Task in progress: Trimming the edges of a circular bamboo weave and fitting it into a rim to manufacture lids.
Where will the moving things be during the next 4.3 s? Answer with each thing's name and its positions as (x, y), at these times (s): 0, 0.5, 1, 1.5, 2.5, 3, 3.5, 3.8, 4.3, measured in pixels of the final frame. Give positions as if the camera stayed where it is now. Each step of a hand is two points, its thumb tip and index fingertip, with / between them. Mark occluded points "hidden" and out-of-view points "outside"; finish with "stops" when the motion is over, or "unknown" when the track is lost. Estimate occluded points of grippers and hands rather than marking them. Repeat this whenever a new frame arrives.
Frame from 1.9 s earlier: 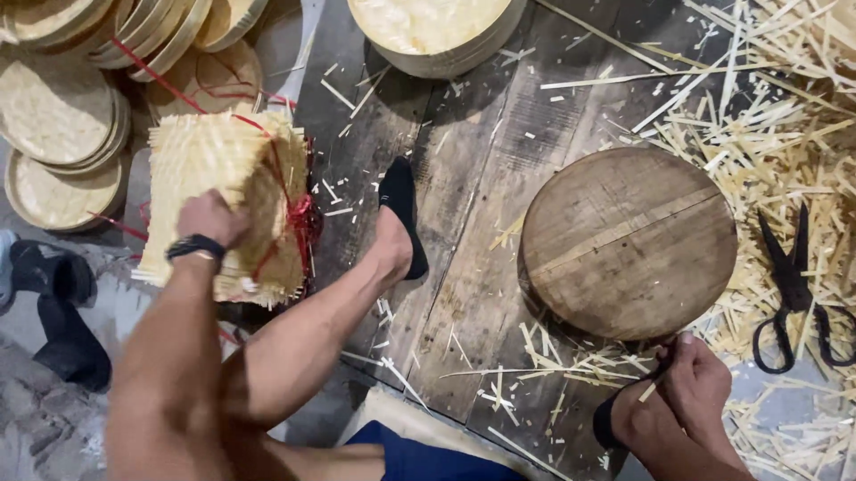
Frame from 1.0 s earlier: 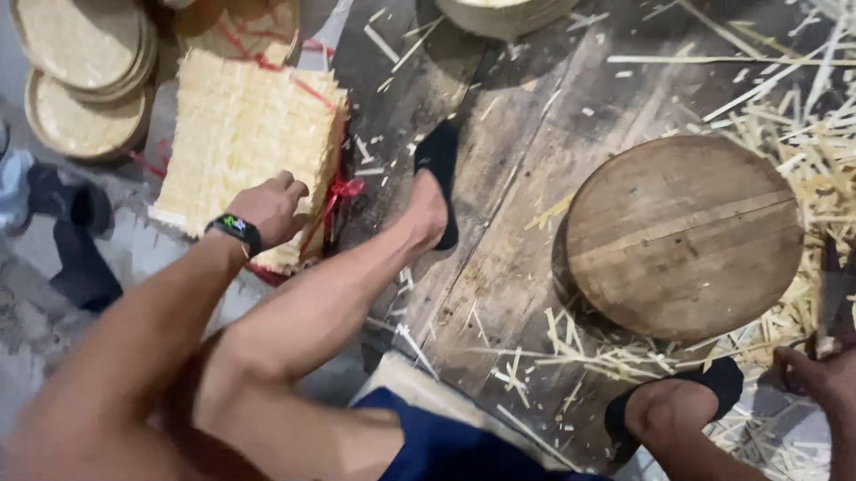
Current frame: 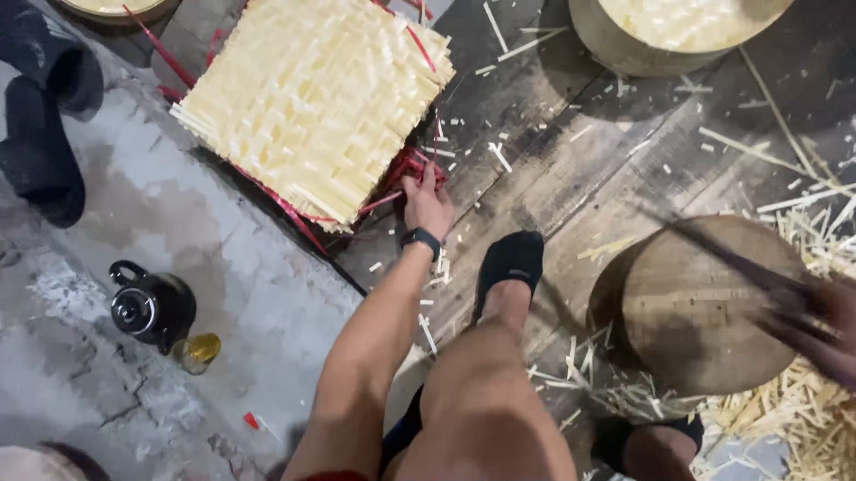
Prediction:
large black scissors: (769, 281) (532, 195) (539, 196) (444, 225) hidden hidden outside (777, 449) (743, 439)
woven bamboo mat: (314, 100) (314, 100) (314, 100) (314, 100) (321, 86) (116, 25) (387, 97) outside (683, 304)
red plastic string: (412, 167) (406, 171) (386, 197) (364, 194) (261, 209) stops
left hand: (442, 189)/(432, 163) (436, 187)/(428, 171) (419, 222)/(415, 218) (356, 274)/(350, 252) (379, 169)/(346, 105) outside (433, 162)/(433, 150) (576, 230)/(592, 213) (601, 404)/(648, 377)
right hand: (739, 321)/(784, 315) (536, 215)/(567, 221) (534, 217)/(575, 235) (461, 248)/(501, 206) unknown

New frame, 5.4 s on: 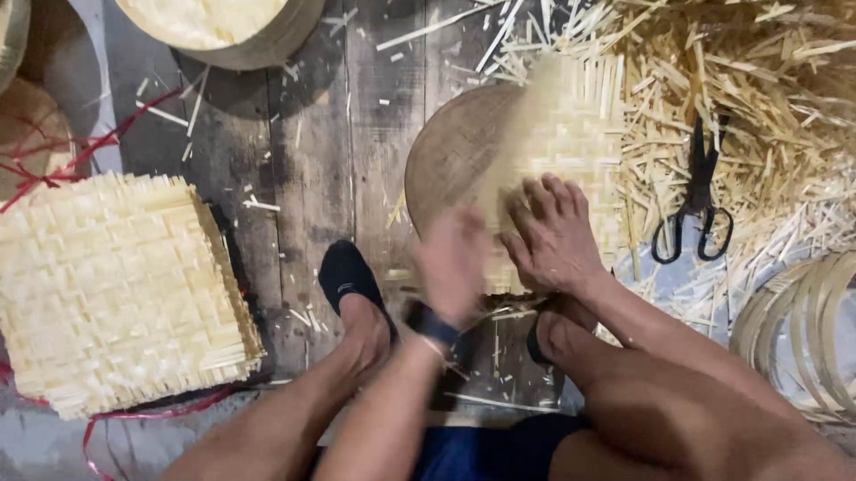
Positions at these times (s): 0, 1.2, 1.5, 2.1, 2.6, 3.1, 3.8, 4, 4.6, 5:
woven bamboo mat: (555, 167) (484, 179) (504, 186) stops
bamboo rim hoop: hidden outside (810, 196) (563, 207) (552, 204) (513, 188) stops
left hand: (481, 230)/(476, 218) (418, 189)/(366, 151) (500, 80)/(542, 108) (389, 141)/(420, 156) (381, 143)/(392, 173) (387, 153)/(385, 152) (407, 183)/(401, 171) (408, 184)/(403, 169) (406, 177)/(403, 167) (433, 124)/(416, 97)
right hand: (515, 254)/(511, 206) outside outside (783, 107)/(723, 156) (763, 155)/(703, 193) (636, 172)/(639, 156) (607, 178)/(615, 170) (606, 177)/(615, 171) (604, 177)/(607, 176) (499, 255)/(527, 188)

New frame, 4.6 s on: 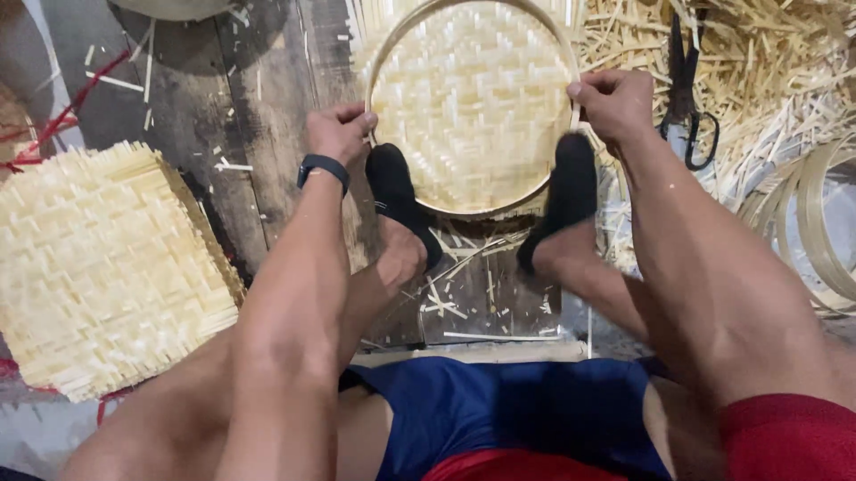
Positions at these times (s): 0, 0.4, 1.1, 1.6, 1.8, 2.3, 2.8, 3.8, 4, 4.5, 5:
large black scissors: (682, 96) (682, 96) (682, 96) (682, 96) (682, 96) (682, 96) (682, 96) (682, 96) (682, 96) (669, 120) (612, 129)
woven bamboo mat: (471, 104) (471, 104) (483, 115) (473, 125) (479, 132) (466, 95) (466, 104) (506, 159) (506, 151) (491, 143) (473, 122)
bamboo rim hoop: (472, 103) (471, 101) (483, 113) (476, 124) (479, 133) (466, 99) (465, 108) (505, 159) (506, 151) (491, 143) (473, 123)
round wooden mold: hidden hidden hidden hidden hidden hidden hidden (502, 158) (502, 150) (491, 143) (473, 122)
left hand: (370, 116)/(366, 107) (386, 49)/(364, 21) outside/(464, 4) outside/(449, 29) (402, 19)/(393, 21) (303, 84)/(319, 109) (349, 89)/(385, 86) (516, 90)/(505, 60) (515, 85)/(499, 59) (544, 112)/(471, 65) (527, 152)/(519, 74)
right hand: (572, 85)/(576, 84) (471, 178)/(492, 104) outside/(499, 0) (543, 22)/(541, 66) (550, 29)/(546, 71) outside (580, 62)/(543, 78) (539, 119)/(577, 125) (540, 109)/(577, 113) (648, 170)/(689, 147) (606, 166)/(642, 147)

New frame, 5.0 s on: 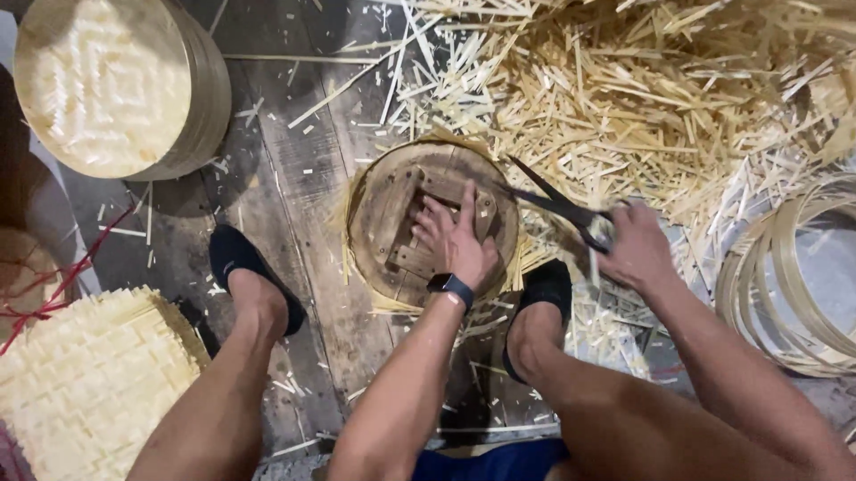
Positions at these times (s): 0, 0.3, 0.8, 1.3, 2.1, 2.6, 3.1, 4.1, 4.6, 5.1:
large black scissors: (568, 211) (542, 194) (558, 176) (564, 171) (519, 164) (515, 169) (507, 167) (497, 164) (492, 163) (498, 167)
woven bamboo mat: (432, 224) (433, 227) (432, 229) (436, 226) (450, 231) (447, 237) (444, 237) (435, 232) (435, 239) (430, 237)
bamboo rim hoop: (432, 224) (433, 227) (432, 229) (436, 226) (450, 231) (447, 237) (444, 237) (435, 232) (435, 239) (430, 237)
round wooden mold: (432, 224) (433, 227) (432, 229) (436, 226) (450, 231) (447, 237) (444, 237) (435, 232) (435, 239) (430, 237)
left hand: (490, 242)/(465, 178) (484, 249)/(474, 184) (470, 272)/(493, 213) (460, 288)/(496, 248) (487, 193)/(408, 192) (500, 223)/(425, 184) (503, 247)/(442, 186) (478, 278)/(470, 206) (455, 285)/(481, 237) (483, 260)/(439, 219)
right hand: (572, 243)/(608, 218) (559, 215)/(589, 210) (578, 195)/(608, 185) (587, 192)/(607, 182) (550, 193)/(583, 169) (546, 198)/(582, 184) (538, 197)/(568, 172) (520, 193)/(554, 166) (518, 195)/(560, 169) (535, 198)/(562, 163)

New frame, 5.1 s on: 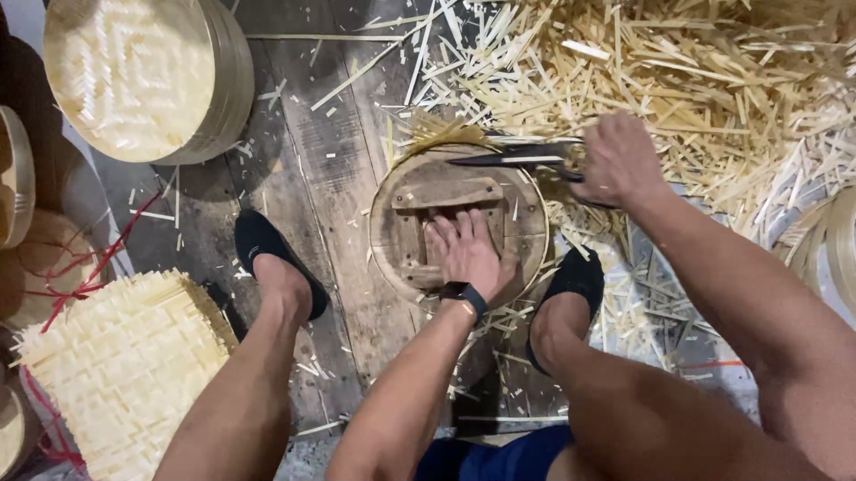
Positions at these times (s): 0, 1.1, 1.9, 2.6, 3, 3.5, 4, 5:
large black scissors: (535, 155) (523, 158) (664, 134) stops
woven bamboo mat: (459, 227) (468, 237) (467, 243) (462, 252) (462, 240) (470, 231) (467, 198) (417, 151)
bamboo rim hoop: (459, 227) (468, 237) (467, 243) (462, 252) (462, 240) (470, 231) (467, 198) (417, 151)
round wooden mold: (459, 227) (468, 238) (470, 242) (466, 250) (463, 240) (469, 232) (467, 199) (579, 221)
left hand: (514, 252)/(469, 209) (477, 287)/(498, 241) (485, 169)/(479, 170) (489, 149)/(472, 155) (389, 196)/(384, 199) (398, 270)/(394, 279) (441, 288)/(431, 291) (362, 199)/(367, 195)
right hand: (572, 186)/(603, 149) (560, 186)/(589, 144) (625, 204)/(639, 187) (539, 238)/(549, 238) (544, 254)/(551, 254) (547, 251)/(555, 244) (544, 236)/(554, 235) (669, 184)/(608, 172)

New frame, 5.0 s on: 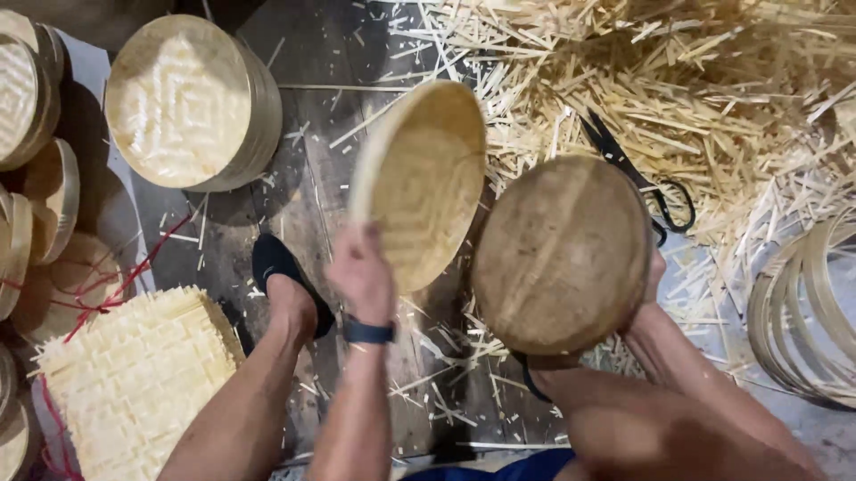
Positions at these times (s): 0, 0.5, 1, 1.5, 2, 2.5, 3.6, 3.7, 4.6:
woven bamboo mat: (420, 187) (442, 227) (450, 224) (191, 95) (176, 109) (195, 132) stops
bamboo rim hoop: (420, 187) (442, 227) (450, 224) (191, 95) (176, 109) (195, 132) stops
round wooden mold: (562, 254) (530, 259) (504, 250) (478, 241) (478, 241) (478, 241) (478, 241) (478, 241) hidden
woven bamboo mat: (134, 385) (134, 385) (134, 385) (134, 385) (134, 385) (134, 385) (74, 395) (105, 401) (482, 245)
left hand: (369, 224)/(373, 221) (346, 181)/(357, 194) (547, 275)/(531, 237) (251, 177)/(264, 158) (232, 182)/(240, 156) (242, 298)/(160, 286) (116, 386)/(98, 412) (89, 394)/(74, 399) (450, 306)/(451, 293)
right hand: (640, 226)/(589, 214) (571, 246)/(535, 255) (559, 287)/(562, 282) (569, 278)/(572, 280) (570, 279)/(574, 281) (571, 273)/(574, 276) (576, 277)/(581, 279) (575, 274)/(579, 276) (558, 243)/(565, 238)

